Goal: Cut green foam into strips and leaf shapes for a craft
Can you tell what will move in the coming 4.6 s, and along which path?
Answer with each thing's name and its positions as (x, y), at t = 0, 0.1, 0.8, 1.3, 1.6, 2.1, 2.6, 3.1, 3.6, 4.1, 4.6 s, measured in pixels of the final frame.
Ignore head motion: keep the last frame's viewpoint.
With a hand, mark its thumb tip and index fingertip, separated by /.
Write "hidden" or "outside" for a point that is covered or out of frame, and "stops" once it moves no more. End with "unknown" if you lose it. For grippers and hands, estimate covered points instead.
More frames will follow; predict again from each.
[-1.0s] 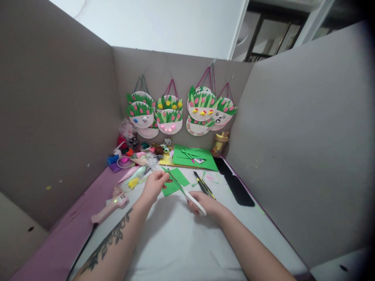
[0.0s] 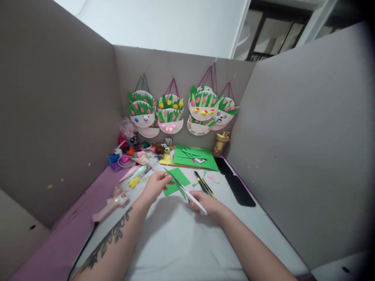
white-handled scissors: (189, 195) (189, 195) (189, 195) (189, 195) (189, 195) (189, 195) (207, 174) (209, 180) (217, 185) stops
green foam leaf strip: (176, 183) (176, 183) (176, 185) (177, 187) (177, 187) (178, 190) (171, 183) (180, 186) (184, 189) (183, 191) (183, 188)
left hand: (174, 177)/(169, 182) (174, 177)/(169, 182) (173, 176)/(168, 181) (173, 177)/(168, 182) (173, 178)/(168, 183) (174, 179)/(169, 184) (166, 172)/(163, 176) (177, 178)/(171, 181) (187, 186)/(184, 187) (183, 184)/(179, 178) (176, 176)/(171, 171)
right hand: (193, 208)/(191, 205) (195, 208)/(192, 206) (194, 208)/(192, 206) (195, 208)/(193, 206) (195, 208)/(193, 207) (194, 207)/(194, 205) (205, 186)/(202, 182) (209, 182)/(209, 187) (183, 193)/(185, 198) (184, 194)/(189, 200) (186, 194)/(189, 199)

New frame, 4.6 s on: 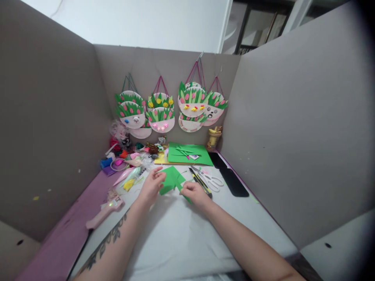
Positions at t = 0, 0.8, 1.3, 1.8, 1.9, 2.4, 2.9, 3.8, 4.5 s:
green foam leaf strip: (178, 186) (155, 172) (176, 183) (169, 179) (173, 179) (177, 183) (176, 184) (176, 183) (185, 146)
left hand: (169, 175)/(164, 170) (160, 170)/(156, 176) (177, 183)/(173, 189) (165, 172)/(159, 179) (172, 176)/(166, 183) (175, 177)/(171, 181) (177, 181)/(173, 180) (174, 177)/(168, 183) (175, 182)/(174, 186)
right hand: (181, 191)/(184, 196) (184, 185)/(185, 188) (179, 188)/(177, 193) (181, 186)/(181, 184) (180, 188)/(180, 187) (183, 188)/(182, 189) (182, 190)/(185, 194) (181, 189)/(183, 192) (189, 151)/(189, 151)

